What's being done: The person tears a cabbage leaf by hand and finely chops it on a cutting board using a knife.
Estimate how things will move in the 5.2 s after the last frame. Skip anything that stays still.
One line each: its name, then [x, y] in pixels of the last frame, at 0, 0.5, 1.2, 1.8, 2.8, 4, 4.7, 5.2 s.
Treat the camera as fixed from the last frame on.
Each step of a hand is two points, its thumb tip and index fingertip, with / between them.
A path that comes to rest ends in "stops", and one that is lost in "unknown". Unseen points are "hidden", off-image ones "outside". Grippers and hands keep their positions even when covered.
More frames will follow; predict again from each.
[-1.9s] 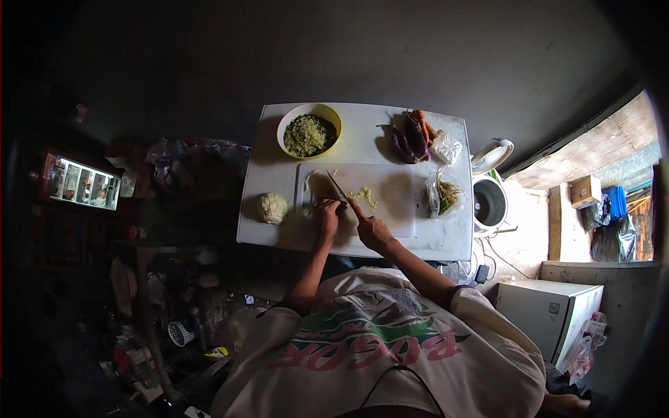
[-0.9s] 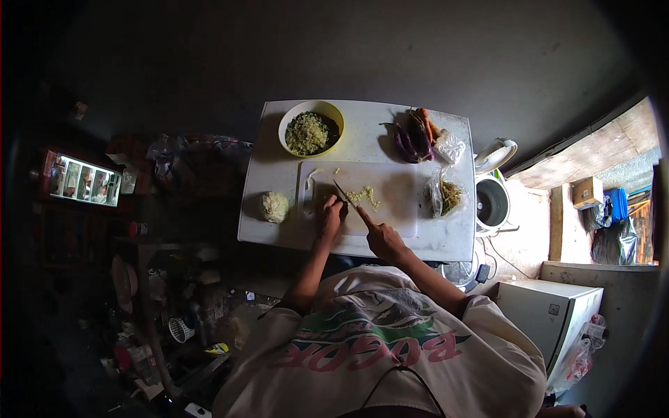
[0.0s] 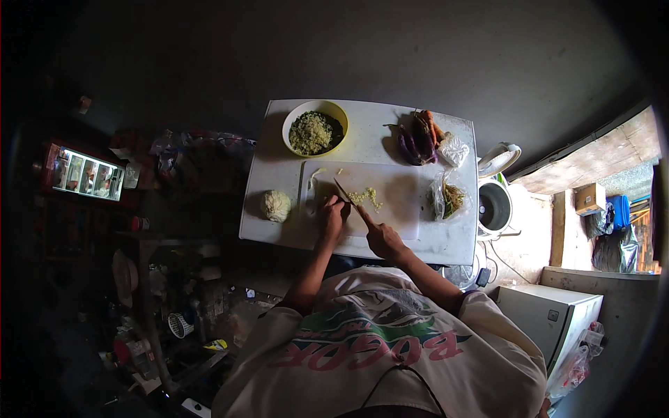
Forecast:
kitchen knife: [362, 185] [354, 205] [351, 202] [372, 195] hidden [375, 209] [369, 207] [368, 215]
right hand: [373, 235]/[362, 206] [374, 235]/[365, 207] [370, 233]/[361, 205] [385, 224]/[380, 198] [384, 205]/[372, 182] [392, 237]/[385, 214] [387, 238]/[381, 213] [388, 247]/[380, 219]

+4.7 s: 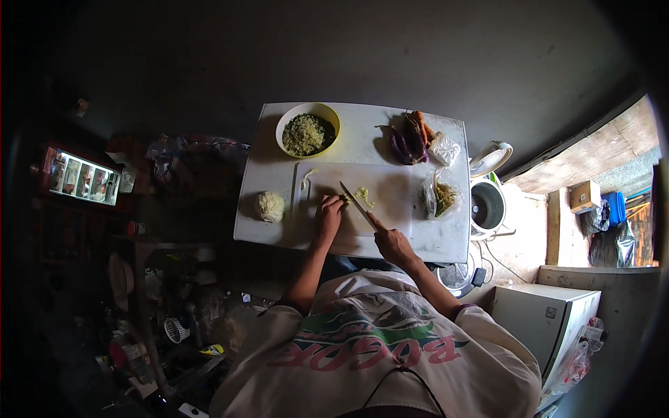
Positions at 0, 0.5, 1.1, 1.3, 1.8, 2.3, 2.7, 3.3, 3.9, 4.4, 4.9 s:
kitchen knife: [360, 207] [359, 215] [345, 201] [355, 215] [351, 213] [343, 202] [346, 202] [351, 208] [345, 201] [343, 200] [347, 207]
right hand: [378, 237]/[372, 212] [380, 246]/[371, 218] [367, 232]/[358, 205] [371, 241]/[361, 216] [369, 237]/[361, 212] [366, 230]/[357, 205] [369, 230]/[359, 206] [370, 238]/[359, 213] [366, 232]/[357, 207] [363, 230]/[355, 204] [365, 235]/[355, 210]

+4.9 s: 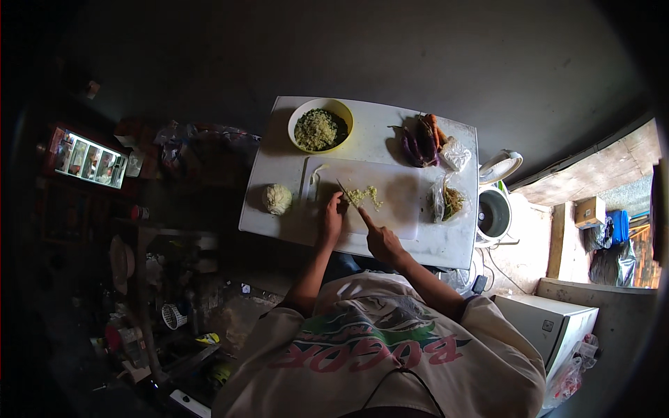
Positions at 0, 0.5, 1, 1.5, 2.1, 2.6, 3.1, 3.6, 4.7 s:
right hand: [371, 235]/[363, 208] [374, 237]/[366, 212] [371, 236]/[364, 210] [366, 234]/[360, 205] [359, 241]/[358, 213] stops

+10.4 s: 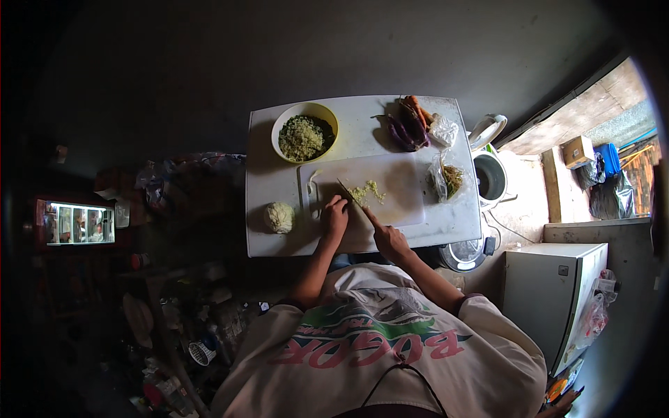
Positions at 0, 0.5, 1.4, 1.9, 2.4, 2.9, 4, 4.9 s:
kitchen knife: [358, 203] [344, 206] [356, 199] [357, 211] [349, 202] [350, 208] [347, 207] [345, 203]
bunch of cabbage leaf strips: [345, 200] [325, 206] [345, 198] [344, 201] [341, 201] [338, 202] [338, 202] [337, 207]
left hand: [343, 208]/[345, 201] [327, 207]/[325, 202] [347, 207]/[340, 194] [339, 211]/[339, 202] stops
right hand: [378, 232]/[367, 207] [364, 237]/[356, 210] [374, 227]/[369, 201] [377, 244]/[369, 217] [371, 234]/[362, 208] [369, 239]/[360, 212] [365, 236]/[356, 210] [364, 236]/[357, 208]

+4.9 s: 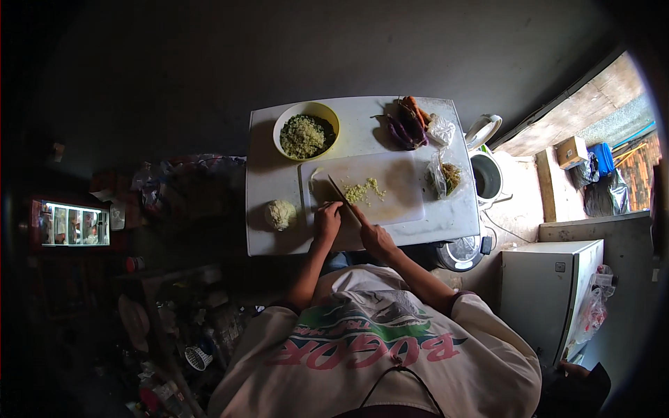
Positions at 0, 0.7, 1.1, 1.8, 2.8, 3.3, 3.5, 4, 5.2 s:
kitchen knife: [346, 201] [348, 203] [347, 202] [350, 201] [366, 187] [369, 187] [374, 194] [373, 205] [361, 194]
single pale cabbage strip: [311, 177] [311, 177] [311, 177] [311, 177] [311, 171] [327, 180] [347, 190] [356, 191] [353, 192]
left hand: [337, 210]/[340, 201] [336, 211]/[338, 197] [342, 208]/[340, 198] [349, 203]/[345, 200] [320, 179]/[315, 174] [336, 186]/[334, 183] [354, 197]/[354, 190] [350, 200]/[352, 194] [348, 203]/[350, 196]
right hand: [366, 233]/[359, 205] [366, 234]/[359, 207] [365, 232]/[358, 207] [363, 232]/[360, 206] [374, 216]/[375, 190] [380, 215]/[379, 193] [388, 221]/[386, 199] [393, 236]/[385, 211] [380, 221]/[371, 198]

